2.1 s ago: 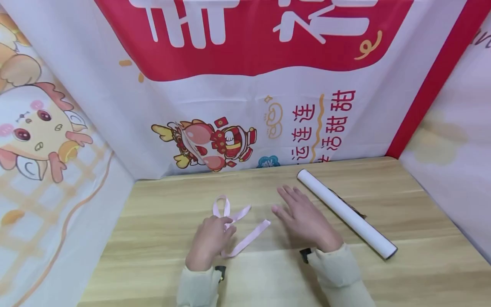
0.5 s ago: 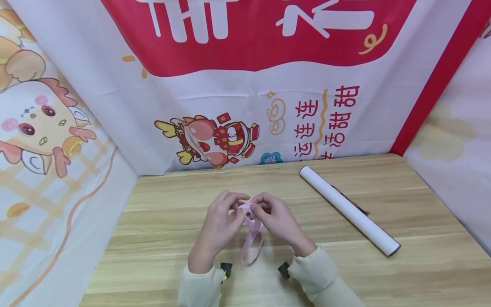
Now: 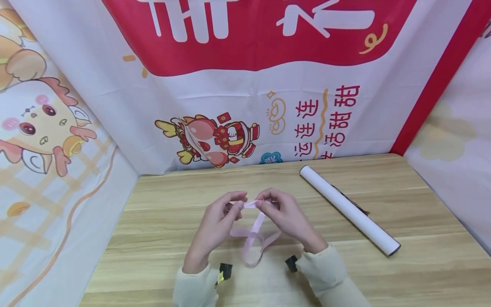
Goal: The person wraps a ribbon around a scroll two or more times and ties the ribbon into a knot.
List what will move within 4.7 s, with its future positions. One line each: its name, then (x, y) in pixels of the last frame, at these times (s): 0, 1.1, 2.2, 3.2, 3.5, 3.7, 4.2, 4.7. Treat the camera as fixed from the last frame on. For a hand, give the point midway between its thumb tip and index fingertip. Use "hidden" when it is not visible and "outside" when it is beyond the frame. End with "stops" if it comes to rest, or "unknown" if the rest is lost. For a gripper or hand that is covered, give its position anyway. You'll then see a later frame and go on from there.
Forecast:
pink ribbon: (255, 215) (256, 209) (260, 196) (253, 216) (255, 213) (255, 212) (253, 203) (245, 206)
left hand: (242, 199) (243, 208) (225, 203) (253, 217) (250, 215) (246, 215) (230, 212) (220, 204)
right hand: (253, 203) (264, 203) (294, 187) (248, 218) (254, 214) (258, 213) (265, 199) (258, 209)

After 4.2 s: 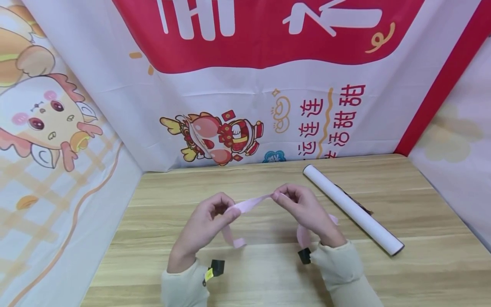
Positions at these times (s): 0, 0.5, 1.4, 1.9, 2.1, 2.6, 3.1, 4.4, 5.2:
pink ribbon: (257, 200) (249, 203) (233, 232) (236, 228) (236, 230) (227, 226) (235, 229) (246, 246) (250, 242)
left hand: (235, 209) (225, 201) (193, 238) (194, 232) (198, 230) (186, 230) (183, 235) (191, 244) (192, 246)
right hand: (269, 197) (262, 207) (264, 227) (273, 227) (273, 226) (277, 226) (310, 224) (315, 249) (328, 244)

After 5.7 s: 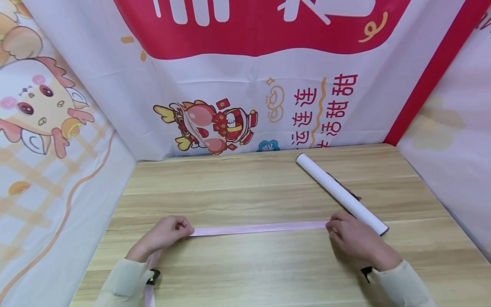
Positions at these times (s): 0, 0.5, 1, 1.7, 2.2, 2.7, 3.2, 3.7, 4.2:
rolled white scroll: (341, 193) (341, 193) (340, 193) (340, 193) (348, 187) (345, 183) (287, 214) (266, 228) (265, 229)
right hand: (323, 230) (323, 231) (348, 199) (347, 202) (354, 197) (347, 198) (290, 230) (267, 245) (262, 239)

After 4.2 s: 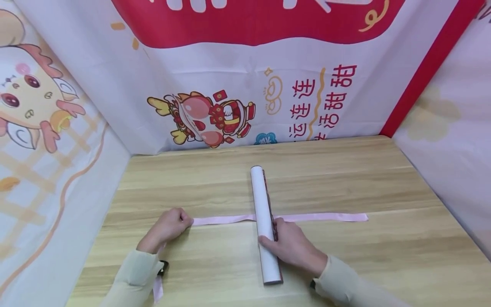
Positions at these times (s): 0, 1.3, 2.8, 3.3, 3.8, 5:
pink ribbon: (245, 218) (246, 220) (249, 223) (284, 220) (281, 217) (278, 216)
left hand: (187, 223) (190, 224) (160, 237) (226, 196) (307, 161) (262, 212)
right hand: (262, 233) (302, 222) (320, 215) stops

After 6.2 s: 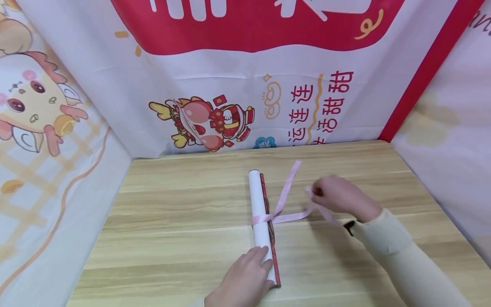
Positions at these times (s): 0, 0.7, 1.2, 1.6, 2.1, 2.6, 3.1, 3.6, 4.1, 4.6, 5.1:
pink ribbon: (273, 218) (250, 201) (265, 217) (269, 219) (270, 216) (280, 206) (270, 205) stops
left hand: (271, 273) (269, 274) (269, 274) (269, 274) (266, 253) (274, 208) (261, 200) (258, 200) (259, 201) (267, 209) (261, 210)
right hand: (308, 199) (208, 184) (279, 176) (280, 200) (282, 194) (285, 193) (291, 190) (280, 184) stops

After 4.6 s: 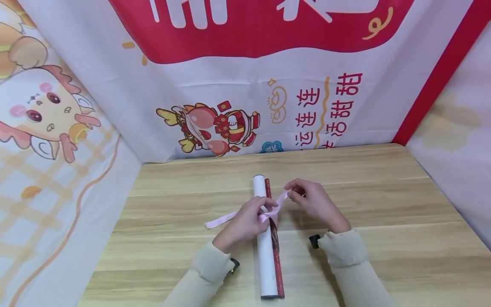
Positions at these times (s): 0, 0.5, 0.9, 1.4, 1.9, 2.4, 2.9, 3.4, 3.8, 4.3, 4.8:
left hand: (269, 214) (264, 215) (260, 214) (257, 211) (262, 218) (254, 211) (250, 211) (251, 214) (263, 220) (258, 212) (262, 221)

